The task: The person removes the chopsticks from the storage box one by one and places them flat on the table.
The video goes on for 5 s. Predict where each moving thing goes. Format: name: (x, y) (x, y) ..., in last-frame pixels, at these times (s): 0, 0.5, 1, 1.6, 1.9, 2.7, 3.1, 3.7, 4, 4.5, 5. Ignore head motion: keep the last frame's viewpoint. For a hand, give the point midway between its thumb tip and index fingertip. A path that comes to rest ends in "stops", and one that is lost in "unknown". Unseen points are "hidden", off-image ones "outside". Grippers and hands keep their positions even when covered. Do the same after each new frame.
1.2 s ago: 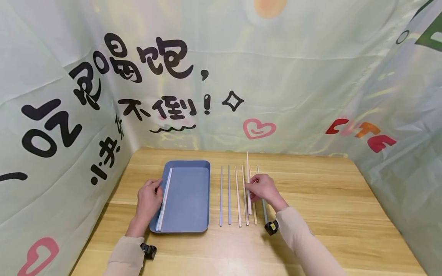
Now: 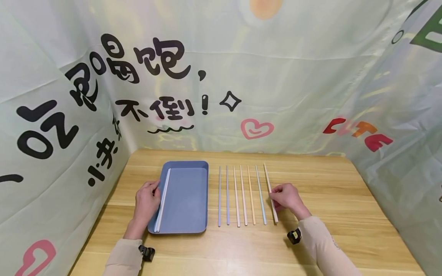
right hand: (274, 197) (274, 199) (275, 199) (253, 181) (234, 181) (191, 195) (181, 201) (172, 205) (169, 206) stops

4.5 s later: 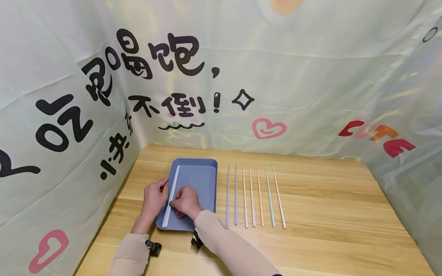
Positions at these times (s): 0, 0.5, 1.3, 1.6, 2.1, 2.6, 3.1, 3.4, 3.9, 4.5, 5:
pale pink chopstick: (173, 196) (174, 196) (177, 195) (177, 197) (181, 197) (183, 194) (192, 187) (202, 183) (223, 181) (251, 184) (267, 188)
right hand: (176, 204) (176, 204) (179, 206) (179, 205) (180, 204) (182, 203) (193, 193) (204, 189) (225, 187) (253, 190) (270, 193)

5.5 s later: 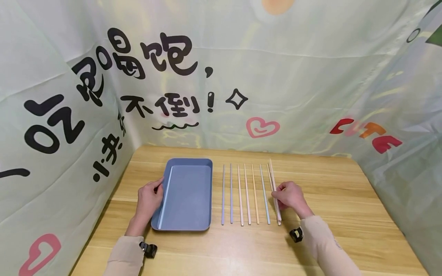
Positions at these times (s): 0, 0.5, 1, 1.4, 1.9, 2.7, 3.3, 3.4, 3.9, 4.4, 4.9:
right hand: (280, 197) (286, 201) (286, 202) (285, 195) (255, 183) (213, 186) (193, 192) (191, 193) (182, 197) (176, 199) (173, 199)

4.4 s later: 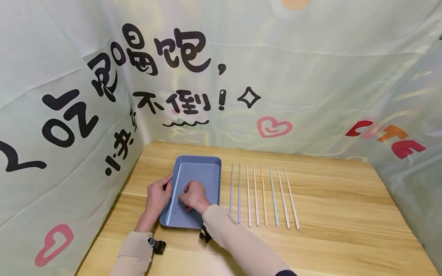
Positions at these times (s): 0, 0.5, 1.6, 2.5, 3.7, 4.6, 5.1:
light blue chopstick: (174, 193) (174, 193) (182, 191) (188, 192) (247, 185) (287, 194) (298, 197)
right hand: (185, 197) (181, 196) (183, 197) (189, 199) (249, 189) (290, 199) (302, 202)

